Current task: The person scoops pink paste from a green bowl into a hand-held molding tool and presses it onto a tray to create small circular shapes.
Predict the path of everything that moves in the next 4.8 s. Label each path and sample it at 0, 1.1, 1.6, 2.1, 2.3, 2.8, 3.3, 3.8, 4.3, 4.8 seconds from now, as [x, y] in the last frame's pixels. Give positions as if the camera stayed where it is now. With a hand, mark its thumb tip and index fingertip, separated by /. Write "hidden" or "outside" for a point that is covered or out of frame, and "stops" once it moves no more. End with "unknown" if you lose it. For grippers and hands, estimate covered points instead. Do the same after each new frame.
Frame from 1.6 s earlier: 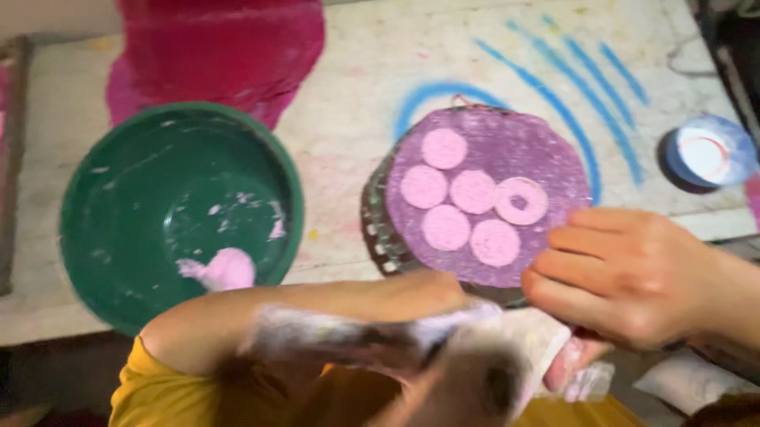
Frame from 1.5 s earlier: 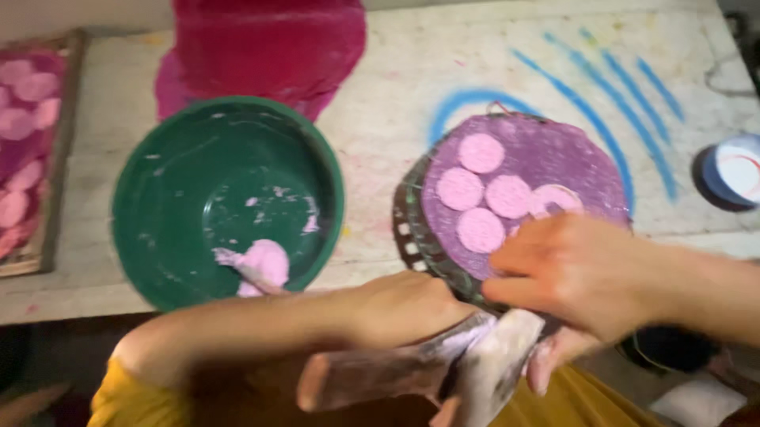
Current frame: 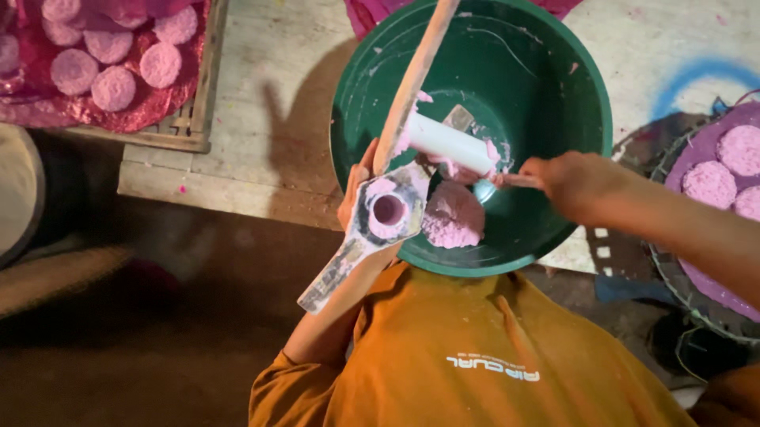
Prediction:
wooden hand press with brass barrel: [389, 202] [420, 195] [405, 167] [388, 160] [442, 173] [420, 170] [394, 164] [414, 157] [395, 109] [367, 91]
wooden-handled spatula: [505, 179] [567, 206] [548, 212] [562, 191] [550, 184] [542, 183] [518, 194] [510, 189] [465, 195] [460, 205]
left hand: [363, 170]/[377, 145] [440, 204]/[420, 130] [438, 187]/[405, 124] [421, 171]/[391, 112] [462, 192]/[451, 126] [447, 191]/[433, 118] [418, 173]/[396, 112] [426, 162]/[403, 106] [412, 124]/[390, 82] [384, 112]/[369, 81]
right hand: [547, 185]/[503, 178] [598, 215]/[573, 197] [611, 232]/[559, 195] [640, 228]/[582, 190] [568, 209]/[543, 186] [631, 216]/[573, 173] [633, 235]/[583, 194] [538, 210]/[523, 186] [492, 216]/[482, 180] [488, 227]/[472, 191]

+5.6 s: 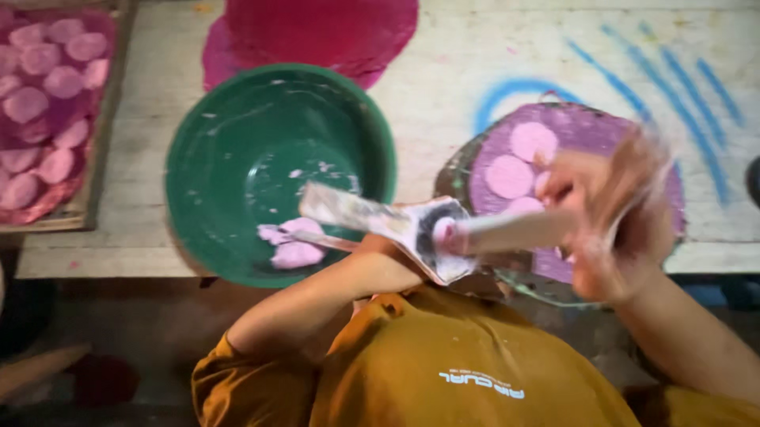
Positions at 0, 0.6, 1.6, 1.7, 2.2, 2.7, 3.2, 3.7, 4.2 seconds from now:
wooden hand press with brass barrel: [475, 235] [651, 202] [629, 177] [641, 183] outside outside [634, 153] [592, 142] [582, 132]
small ring mold: hidden [589, 212] [589, 212] [589, 212] [595, 214] [574, 161] [564, 172] stops
left hand: [462, 269]/[460, 233] [622, 248]/[639, 198] [566, 93]/[588, 101] [573, 87]/[612, 89] [589, 248]/[587, 175] [570, 192]/[560, 177] [537, 66]/[582, 73] [502, 90]/[518, 101] [497, 70]/[510, 83]
right hand: [584, 234]/[638, 148] outside/[656, 239] [674, 198]/[651, 240] [688, 203]/[648, 241] outside/[759, 206] outside/[724, 223] [689, 159]/[660, 203] [639, 147]/[651, 191] [619, 146]/[624, 175]

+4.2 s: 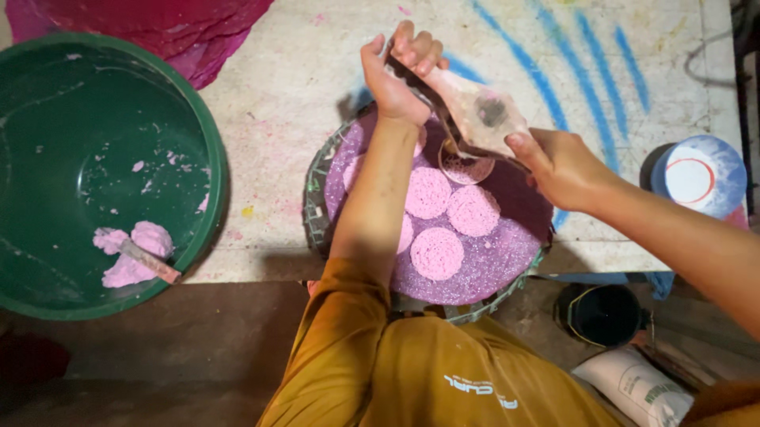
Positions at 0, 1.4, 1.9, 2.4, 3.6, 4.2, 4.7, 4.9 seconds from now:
wooden hand press with brass barrel: [477, 119] [664, 200] [702, 281] [687, 279] outside outside outside outside
wooden-handled spatula: [145, 260] [145, 260] [145, 260] [145, 260] [145, 260] [133, 218] [169, 248] [142, 281]
small ring mold: [465, 159] [489, 163] [519, 247] [535, 266] hidden hidden hidden hidden
left hand: [382, 37]/[399, 54] [505, 189]/[482, 123] [517, 276]/[527, 195] [528, 282]/[539, 203] outside [9, 223]/outside [16, 223]/outside [8, 225]/outside
right hand: [513, 138]/[524, 168] [699, 272]/[651, 196] [722, 335]/[701, 276] [656, 321]/[640, 288] [161, 200]/[119, 189] [176, 216]/[163, 212] [201, 264]/[202, 254] [185, 289]/[174, 277]

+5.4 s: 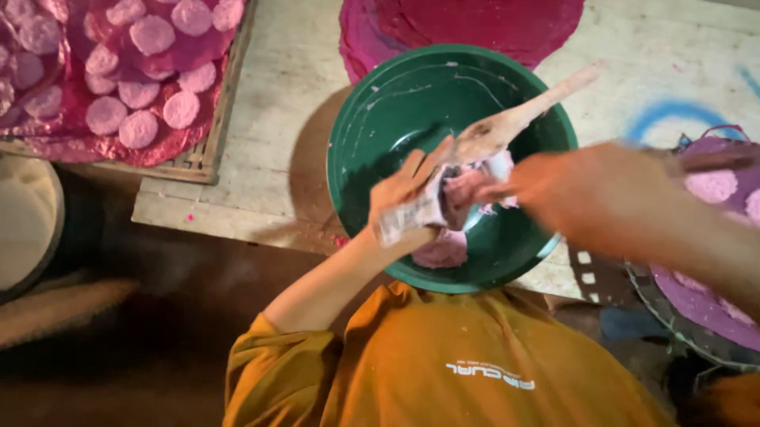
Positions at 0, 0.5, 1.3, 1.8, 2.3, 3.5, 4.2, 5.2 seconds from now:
wooden hand press with brass barrel: [451, 184] [438, 182] [391, 162] [395, 133] [397, 145] [398, 151] [395, 131] outside
wooden-handled spatula: [505, 187] [502, 200] [473, 199] [462, 222] [504, 194] [501, 171] [461, 198] [476, 224]
left hand: [451, 204]/[449, 144] [447, 199]/[438, 143] [405, 177]/[381, 121] [409, 143]/[398, 115] [408, 151]/[381, 94] [420, 161]/[404, 123] [408, 149]/[364, 103] [730, 342]/[721, 315]
right hand: [544, 207]/[538, 197] [538, 229]/[523, 201] [502, 223]/[502, 205] [486, 234]/[476, 198] [515, 214]/[506, 188] [522, 208]/[505, 176] [487, 225]/[476, 199] outside

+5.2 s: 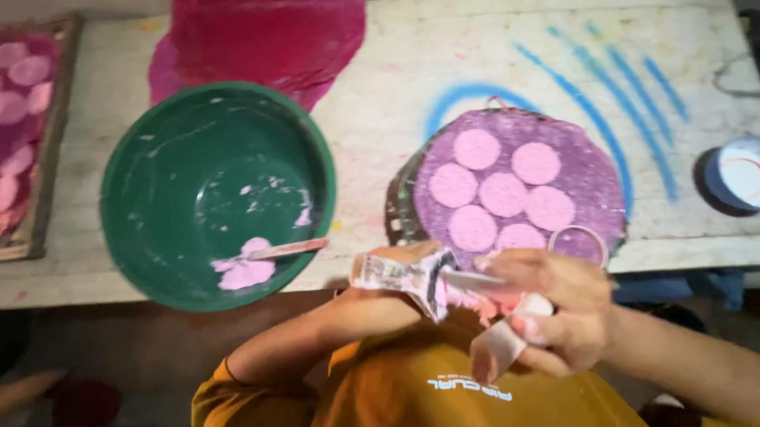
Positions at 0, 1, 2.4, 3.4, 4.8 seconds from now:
wooden hand press with brass barrel: [457, 291] [665, 165] [497, 211] [463, 189] [581, 193]
small ring mold: [577, 250] [577, 250] [577, 250] [577, 250] [457, 231]
round woven tray with purple mat: [517, 202] [508, 192] [492, 173] stops
left hand: [454, 298]/[446, 272] [425, 261]/[394, 227] [394, 170]/[403, 144] [370, 139]/[382, 138] [466, 264]/[441, 207]
right hand: [512, 334]/[520, 292] [651, 259]/[619, 196] [574, 222]/[551, 252] [506, 203]/[522, 233] [634, 254]/[586, 217]

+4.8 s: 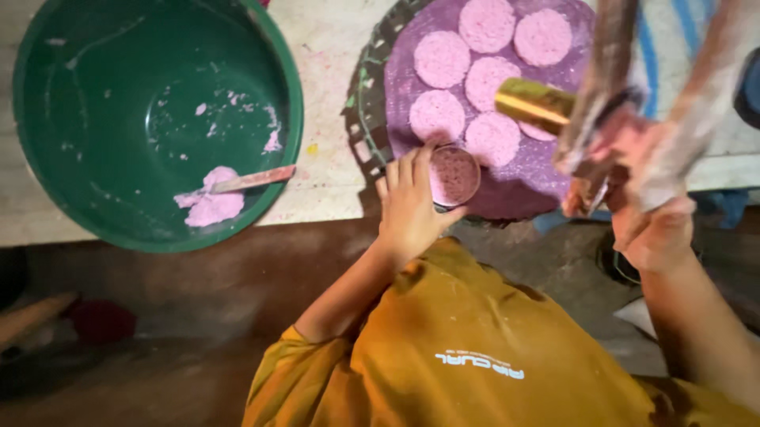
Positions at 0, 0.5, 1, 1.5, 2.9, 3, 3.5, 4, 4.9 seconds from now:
wooden hand press with brass barrel: [612, 125] [757, 170] [726, 175] [532, 131] [489, 136] [497, 143] [505, 125] [588, 141] [678, 216]
small ring mold: [451, 177] [551, 166] [474, 173] [474, 173] [474, 173] [474, 173] [474, 173] [474, 173] [472, 183]
round woven tray with purple mat: [484, 101] [484, 101] [485, 92] [471, 93] stops
left hand: [459, 210]/[430, 144] [547, 202]/[535, 121] [401, 172]/[363, 135] [414, 59]/[426, 21] [377, 48]/[398, 74] [396, 59]/[412, 80] [396, 41]/[415, 61] [450, 164]/[472, 132] [472, 219]/[481, 152]
right hand: [677, 206]/[609, 154] outside/[700, 186] outside/[679, 197] [617, 155]/[556, 183] [536, 151]/[550, 191] [550, 150]/[570, 192] [547, 135]/[559, 171] [655, 202]/[587, 188] [693, 274]/[633, 243]

